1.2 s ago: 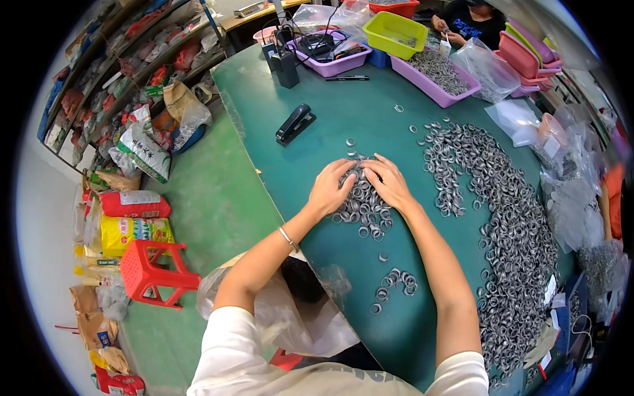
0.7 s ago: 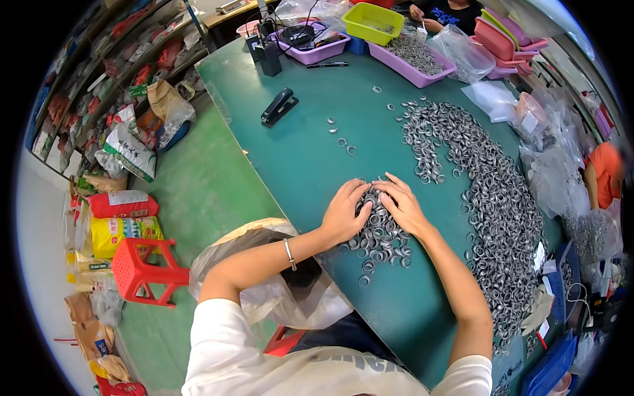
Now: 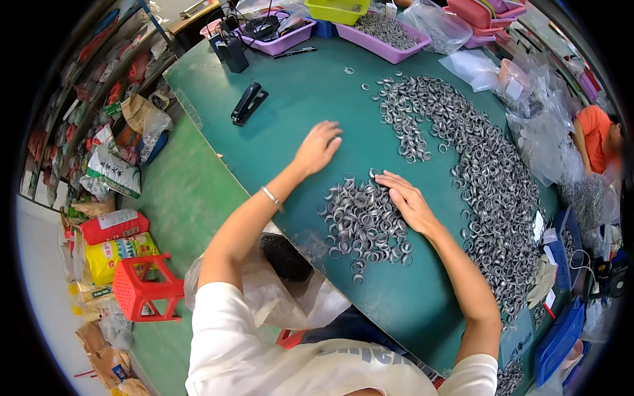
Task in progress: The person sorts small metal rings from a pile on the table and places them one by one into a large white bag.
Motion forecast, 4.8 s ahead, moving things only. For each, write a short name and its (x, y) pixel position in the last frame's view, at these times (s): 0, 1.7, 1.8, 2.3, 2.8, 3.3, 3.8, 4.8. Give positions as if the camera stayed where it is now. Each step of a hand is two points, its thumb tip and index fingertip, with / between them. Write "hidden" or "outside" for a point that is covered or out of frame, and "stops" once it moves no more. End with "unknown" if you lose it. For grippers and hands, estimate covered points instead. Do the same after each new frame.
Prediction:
small bunch of metal rings: hidden (410, 286) (403, 293) (303, 292) hidden hidden hidden hidden
left hand: (337, 141)/(338, 131) (337, 326)/(342, 319) stops
right hand: (389, 191)/(379, 180) (419, 287)/(412, 286) (410, 297)/(403, 295) (343, 299)/(337, 285) (407, 255)/(414, 252) (359, 284)/(361, 280) (393, 266)/(401, 263) (398, 248)/(405, 238)

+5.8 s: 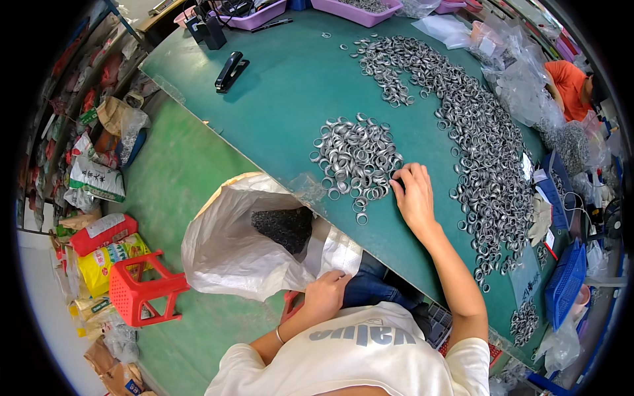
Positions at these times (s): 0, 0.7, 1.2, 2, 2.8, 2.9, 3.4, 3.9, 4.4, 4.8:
metal ring: (395, 175) (408, 167) hidden hidden hidden hidden hidden hidden hidden hidden
metal ring: hidden hidden hidden hidden hidden hidden hidden (396, 177) (393, 178) (387, 200)
right hand: (395, 183)/(398, 179) (403, 172)/(406, 172) (380, 190)/(381, 184) (371, 205)/(375, 200) (389, 177)/(391, 171) (382, 180)/(384, 174) (399, 175)/(400, 173) (344, 223)/(343, 213) (393, 185)/(398, 180) (381, 212)/(391, 202)

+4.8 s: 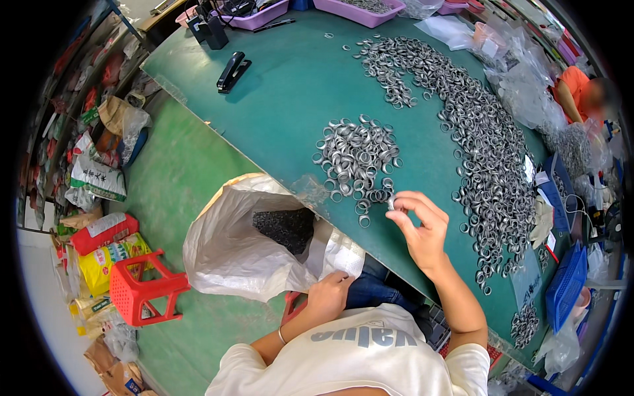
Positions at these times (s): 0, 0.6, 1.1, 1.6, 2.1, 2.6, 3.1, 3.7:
metal ring: (391, 203) (404, 211) hidden hidden hidden hidden hidden hidden
metal ring: hidden hidden (393, 178) (310, 235) hidden hidden hidden hidden
metal ring: hidden hidden hidden (392, 192) (401, 193) (302, 246) hidden hidden
right hand: (385, 214)/(396, 204) (395, 217)/(407, 208) (393, 184)/(397, 180) (344, 234)/(343, 222) (400, 197)/(398, 189) (353, 226)/(348, 211) (380, 203)/(384, 200) (368, 211)/(368, 200)

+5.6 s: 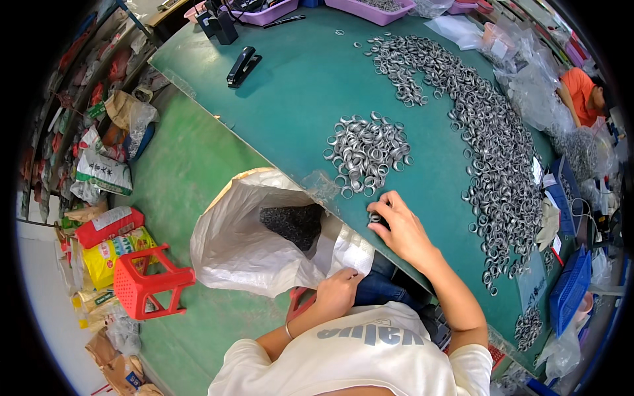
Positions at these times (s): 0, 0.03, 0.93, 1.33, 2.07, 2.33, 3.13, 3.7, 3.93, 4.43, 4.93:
metal ring: (375, 218) (377, 215) (358, 220) hidden hidden hidden hidden hidden hidden hidden hidden
metal ring: hidden hidden hidden hidden (390, 173) (344, 216) hidden hidden hidden hidden hidden
metal ring: hidden hidden hidden hidden hidden hidden hidden (378, 189) (325, 226) hidden hidden
metal ring: hidden hidden hidden hidden hidden hidden hidden hidden hidden (399, 152) (410, 160)
right hand: (376, 223)/(376, 208) (375, 224)/(376, 210) (351, 228)/(351, 217) (383, 180)/(392, 180) (392, 175)/(392, 170) (349, 221)/(347, 217) (385, 162)/(383, 149) (379, 187)/(376, 188) (337, 221)/(335, 215) (403, 150)/(403, 146) (416, 160)/(411, 154)

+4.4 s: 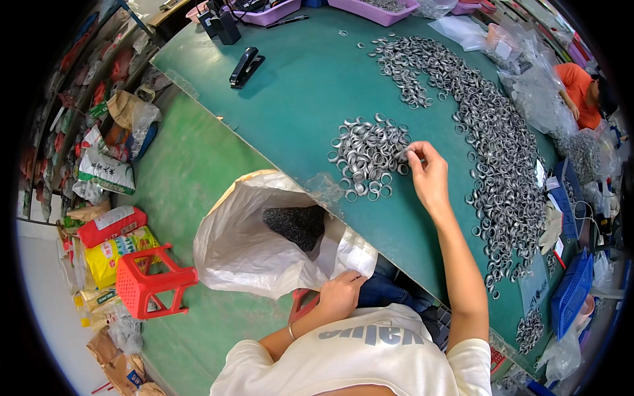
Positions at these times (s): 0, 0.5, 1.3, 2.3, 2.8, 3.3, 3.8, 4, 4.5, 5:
metal ring: (404, 154) (415, 163) hidden hidden hidden hidden hidden hidden hidden hidden
metal ring: hidden hidden (405, 158) (344, 228) hidden hidden hidden hidden hidden hidden
metal ring: hidden hidden hidden hidden (416, 153) (410, 179) (390, 206) (366, 220) hidden hidden
metal ring: hidden hidden hidden hidden hidden (416, 166) (416, 166) (416, 166) (417, 165) (413, 148)
right hand: (408, 152)/(407, 149) (420, 162)/(416, 157) (409, 163)/(408, 155) (348, 234)/(344, 227) (417, 152)/(417, 144) (412, 179)/(406, 177) (389, 207)/(378, 207) (365, 222)/(355, 220) (418, 165)/(422, 156) (413, 149)/(416, 145)

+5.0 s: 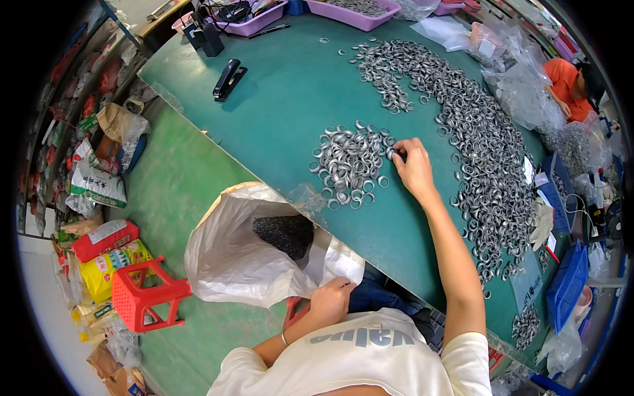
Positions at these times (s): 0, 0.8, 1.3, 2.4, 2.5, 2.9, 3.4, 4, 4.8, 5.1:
metal ring: hidden hidden (385, 185) (404, 194) (403, 195) (407, 192) (385, 202) hidden hidden hidden
metal ring: hidden hidden hidden hidden hidden hidden hidden (387, 177) (320, 237) hidden
right hand: (395, 154)/(397, 150) (350, 170)/(353, 149) (387, 196)/(384, 188) (408, 203)/(409, 198) (406, 203)/(409, 199) (410, 194)/(410, 186) (385, 204)/(381, 196) (388, 182)/(387, 175) (337, 230)/(324, 222) (377, 170)/(379, 162)

